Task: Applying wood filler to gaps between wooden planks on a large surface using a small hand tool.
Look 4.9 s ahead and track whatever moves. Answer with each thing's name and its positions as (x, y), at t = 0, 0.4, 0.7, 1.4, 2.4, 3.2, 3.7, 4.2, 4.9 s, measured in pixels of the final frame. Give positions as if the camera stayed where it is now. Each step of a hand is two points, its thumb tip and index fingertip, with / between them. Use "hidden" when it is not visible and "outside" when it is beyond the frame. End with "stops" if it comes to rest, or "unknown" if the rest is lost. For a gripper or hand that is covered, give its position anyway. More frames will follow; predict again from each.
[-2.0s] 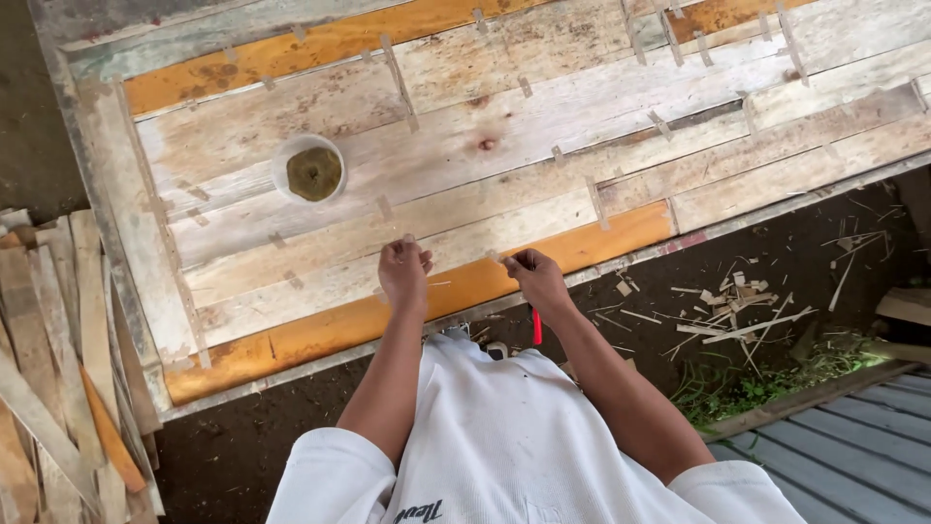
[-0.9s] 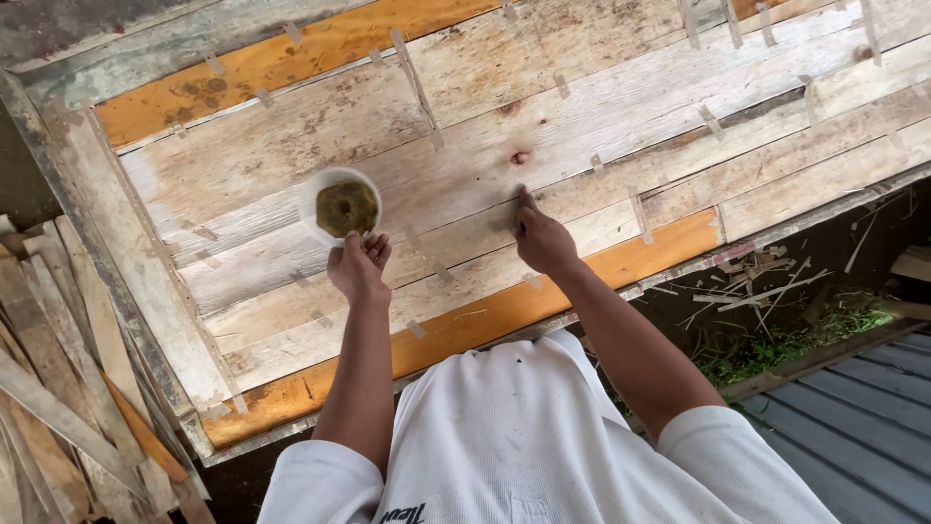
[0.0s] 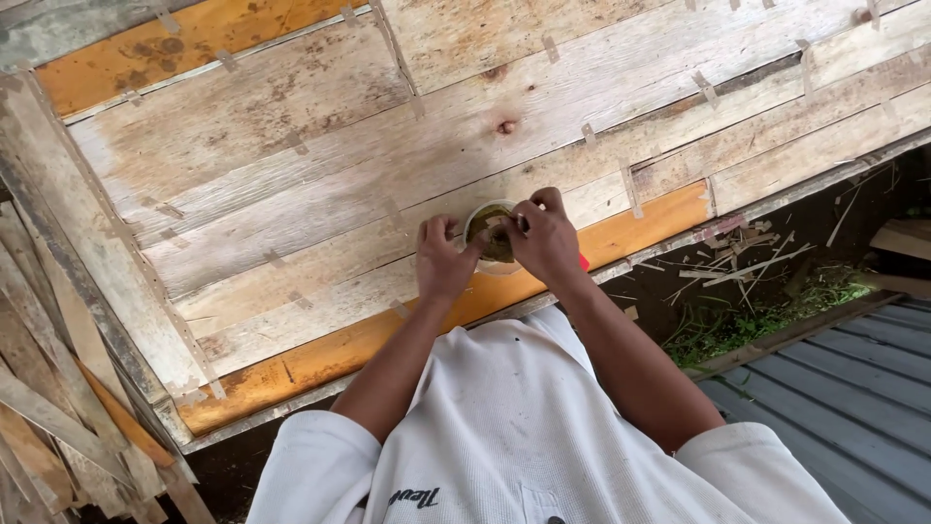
clear plastic cup with olive-brown wad: (493, 236) (489, 233) (491, 232) (494, 236) (538, 270) stops
red utility knife: (579, 259) (571, 245) (570, 248) (571, 247) (572, 248) (556, 229) (541, 161) (531, 160) (532, 164)
short piece of brown paper tape: (495, 226) (492, 222) (491, 220) hidden (539, 185) (515, 171) (514, 169) (505, 168) (508, 175)
left hand: (486, 233)/(457, 227) (489, 218)/(463, 217) (480, 219)/(464, 217) (481, 222)/(466, 217) (514, 246)/(511, 244) (504, 161)/(482, 117) (508, 160)/(465, 89) stops
right hand: (503, 220)/(516, 220) (498, 221)/(510, 222) (495, 218)/(514, 219) (503, 214)/(518, 216) (547, 187)/(551, 189) (519, 175)/(523, 179) (526, 169)/(528, 175) (515, 167)/(528, 166) (510, 182)/(532, 171)

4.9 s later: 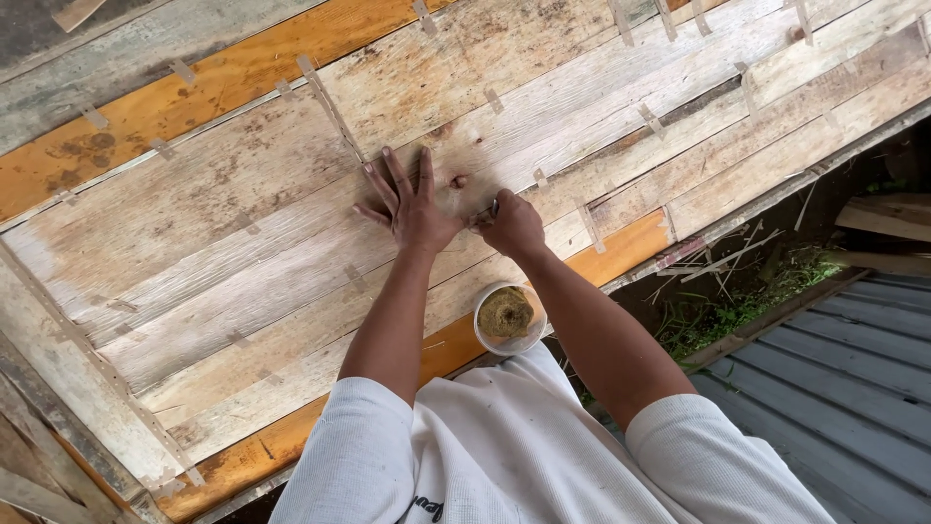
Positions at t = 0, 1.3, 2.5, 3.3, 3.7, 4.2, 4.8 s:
red utility knife: (495, 210) (492, 210) (493, 208) (492, 205) (492, 207) (500, 212) (570, 282)
left hand: (469, 213)/(422, 145) (478, 218)/(427, 149) (459, 213)/(427, 149) (474, 210)/(425, 146) (470, 211)/(427, 147) (447, 209)/(431, 160) (508, 311)/(476, 282)
right hand: (474, 230)/(495, 216) (473, 228)/(494, 214) (473, 227)/(494, 214) (480, 221)/(496, 211) (479, 223)/(497, 211) (491, 229)/(502, 211) (545, 279)/(565, 260)

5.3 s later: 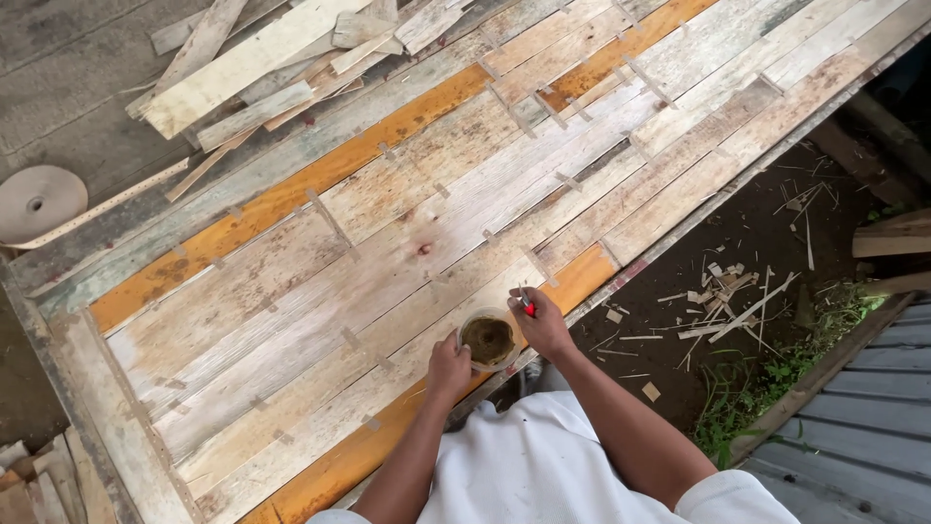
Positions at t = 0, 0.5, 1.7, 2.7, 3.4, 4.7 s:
clear plastic cup with olive-brown wad: (489, 342) (555, 291) (583, 289) (454, 352) (402, 367) (304, 286)
red utility knife: (529, 309) (601, 285) (636, 284) (501, 343) (439, 336) (187, 162)
left hand: (463, 345)/(456, 328) (542, 301)/(541, 286) (582, 304)/(556, 295) (445, 376)/(425, 361) (400, 395)/(381, 390) (153, 183)/(145, 170)
right hand: (508, 301)/(510, 294) (585, 279)/(581, 281) (622, 290)/(610, 278) (481, 353)/(480, 339) (420, 351)/(416, 339) (177, 168)/(179, 156)

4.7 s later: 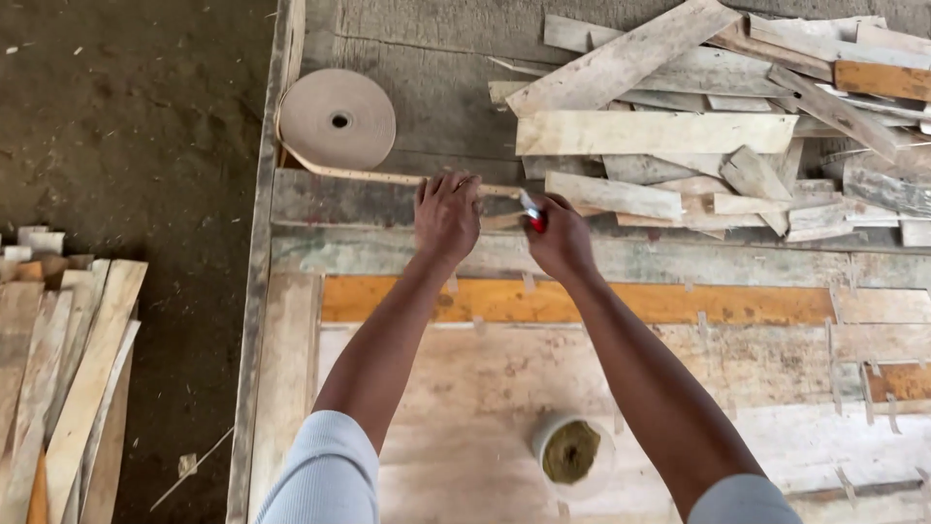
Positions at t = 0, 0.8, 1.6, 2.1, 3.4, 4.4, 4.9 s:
clear plastic cup with olive-brown wad: (567, 448) (567, 448) (567, 448) (603, 491) outside outside outside
red utility knife: (535, 218) (480, 177) (637, 350) (662, 520) outside outside outside
short piece of brown paper tape: (499, 191) hidden (623, 336) (644, 503) outside outside outside
left hand: (475, 202)/(476, 182) (465, 180)/(463, 181) (544, 345)/(539, 313) (590, 510)/(571, 466) outside outside outside
right hand: (523, 218)/(528, 202) (480, 186)/(477, 179) (608, 344)/(611, 330) (640, 520)/(639, 490) outside outside outside

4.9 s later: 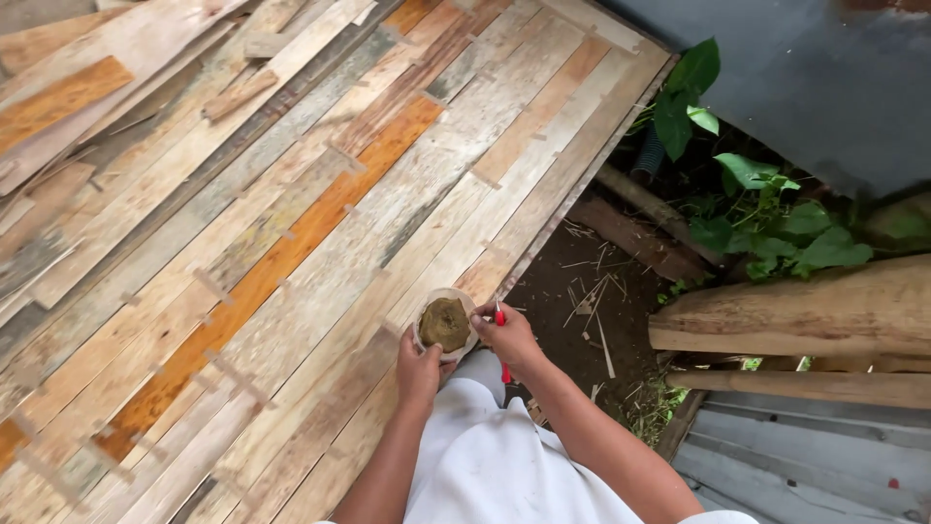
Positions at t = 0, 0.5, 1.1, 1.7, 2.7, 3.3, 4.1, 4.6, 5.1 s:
clear plastic cup with olive-brown wad: (445, 325) (514, 196) (542, 115) (563, 69) (573, 59) stops
red utility knife: (500, 323) (566, 183) (595, 102) (607, 30) (590, 30) (575, 28) (573, 42) outside outside
short piece of brown paper tape: (484, 319) (551, 181) (571, 102) (587, 37) (578, 47) (573, 43) (572, 17) (571, 2) outside
left hand: (436, 344)/(412, 325) (510, 205)/(487, 201) (543, 117)/(516, 121) (568, 71)/(543, 81) (564, 55)/(556, 53) (567, 52)/(537, 53) (562, 59)/(532, 58) (553, 34)/(531, 31) outside
right hand: (472, 320)/(472, 315) (542, 181)/(542, 179) (577, 103)/(573, 90) (589, 37)/(589, 34) (588, 36)/(583, 37) (575, 31)/(574, 29) (580, 40)/(575, 38) outside outside

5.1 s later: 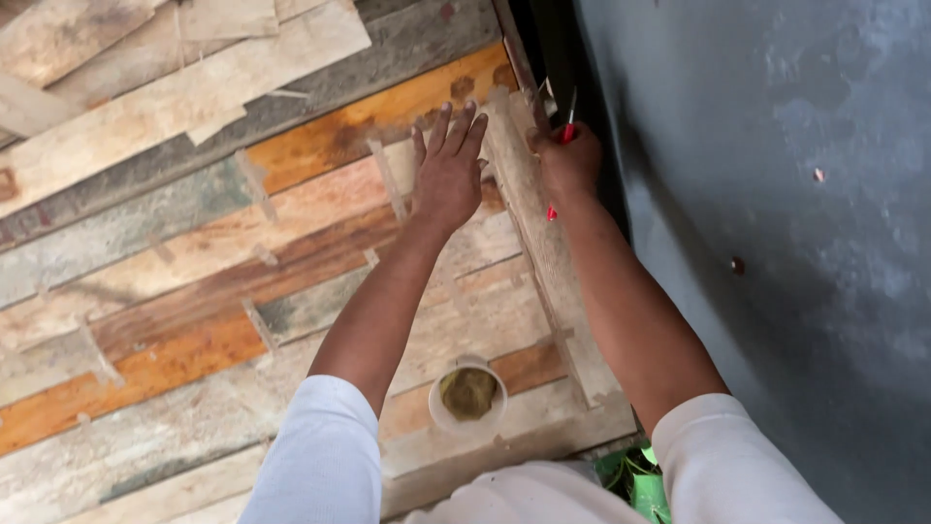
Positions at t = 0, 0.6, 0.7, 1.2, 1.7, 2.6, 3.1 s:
red utility knife: (567, 135) (553, 95) (553, 92) (546, 92) (541, 89) (535, 90) (533, 89)
short piece of brown paper tape: (524, 122) (518, 100) (517, 97) stops
left hand: (480, 165)/(483, 118) (490, 111)/(511, 78) (499, 111)/(511, 79) (503, 110)/(509, 78) (511, 86)/(512, 85) (503, 78)/(489, 46) (503, 76)/(485, 19)
right hand: (530, 139)/(549, 142) (522, 98)/(539, 103) (521, 97)/(538, 106) (520, 101)/(534, 103) (516, 92)/(536, 98) (514, 95)/(530, 97) (517, 92)/(532, 92)

